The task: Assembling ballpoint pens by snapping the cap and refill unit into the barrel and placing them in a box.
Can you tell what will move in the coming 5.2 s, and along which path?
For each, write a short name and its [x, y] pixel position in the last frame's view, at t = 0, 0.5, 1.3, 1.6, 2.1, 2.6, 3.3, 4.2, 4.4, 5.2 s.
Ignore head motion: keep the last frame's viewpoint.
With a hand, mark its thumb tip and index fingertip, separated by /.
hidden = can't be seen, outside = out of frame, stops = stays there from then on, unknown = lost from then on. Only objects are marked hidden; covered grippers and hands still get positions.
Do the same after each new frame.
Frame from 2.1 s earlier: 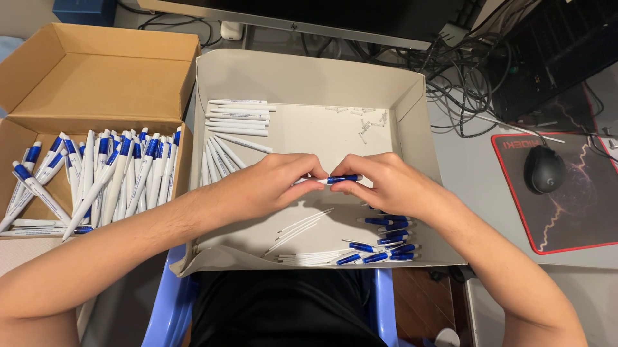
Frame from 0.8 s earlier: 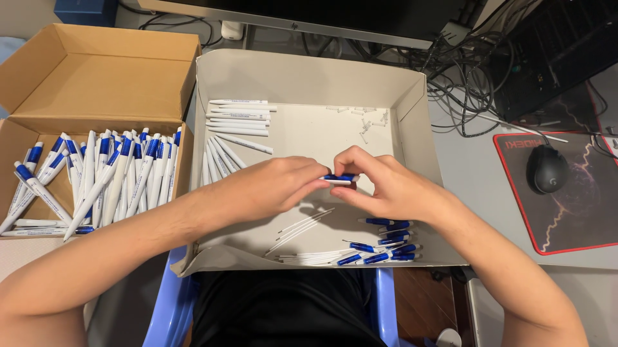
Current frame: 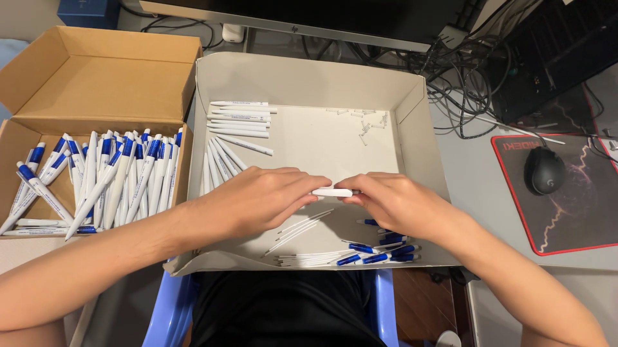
left hand: [312, 196]/[328, 186] [319, 207]/[329, 189] [317, 207]/[322, 203] [321, 208]/[325, 201] [325, 208]/[330, 200] [316, 204]/[329, 198] [320, 205]/[327, 196] [317, 197]/[321, 198] [319, 199]/[323, 197] [318, 205]/[329, 210]
right hand: [350, 197]/[341, 193] [347, 197]/[346, 200] [343, 201]/[345, 204] [343, 204]/[347, 208] [343, 205]/[344, 205] [339, 212]/[331, 200] [341, 203]/[333, 199] [347, 197]/[350, 206] [344, 199]/[353, 211] [340, 201]/[351, 208]

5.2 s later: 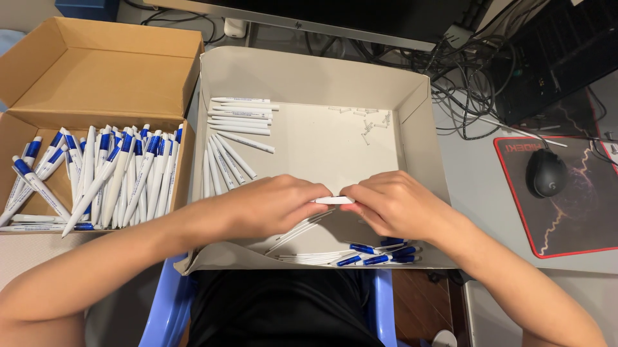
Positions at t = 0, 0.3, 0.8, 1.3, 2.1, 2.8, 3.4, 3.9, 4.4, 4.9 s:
right hand: [343, 200]/[354, 207] [346, 197]/[366, 215] [347, 201]/[341, 197] [348, 200]/[366, 215] [349, 200]/[359, 214] [349, 200]/[358, 211] [347, 207]/[343, 202] [349, 199]/[365, 214] [347, 203]/[350, 204] [346, 204]/[363, 214]

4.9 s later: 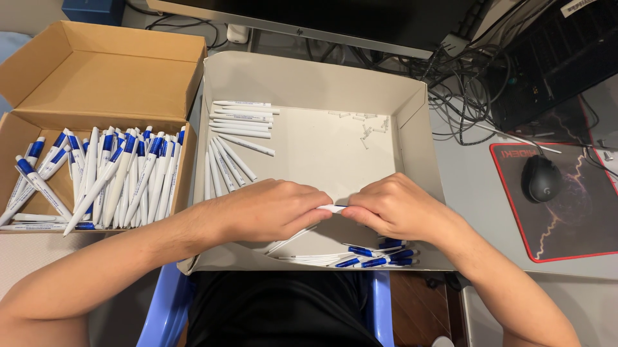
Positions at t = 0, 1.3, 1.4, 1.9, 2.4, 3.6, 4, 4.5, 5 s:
white ballpoint pen with blue cap: [327, 207] [327, 204] [329, 203] [328, 205] [327, 207] [212, 63] [137, 59] [120, 69] [129, 66]
left hand: [324, 212]/[326, 214] [323, 208]/[332, 207] [317, 206]/[337, 197] [323, 209]/[333, 204] [317, 212]/[323, 209] [203, 63]/[228, 56] [147, 47]/[150, 17] [128, 28]/[131, 18] [135, 28]/[130, 16]
right hand: [345, 206]/[361, 217] [345, 210]/[349, 210] [346, 207]/[354, 212] [344, 211]/[356, 214] [344, 211]/[368, 220] [347, 214]/[358, 218] [345, 215]/[368, 220] [345, 215]/[375, 219] [347, 212]/[379, 218]

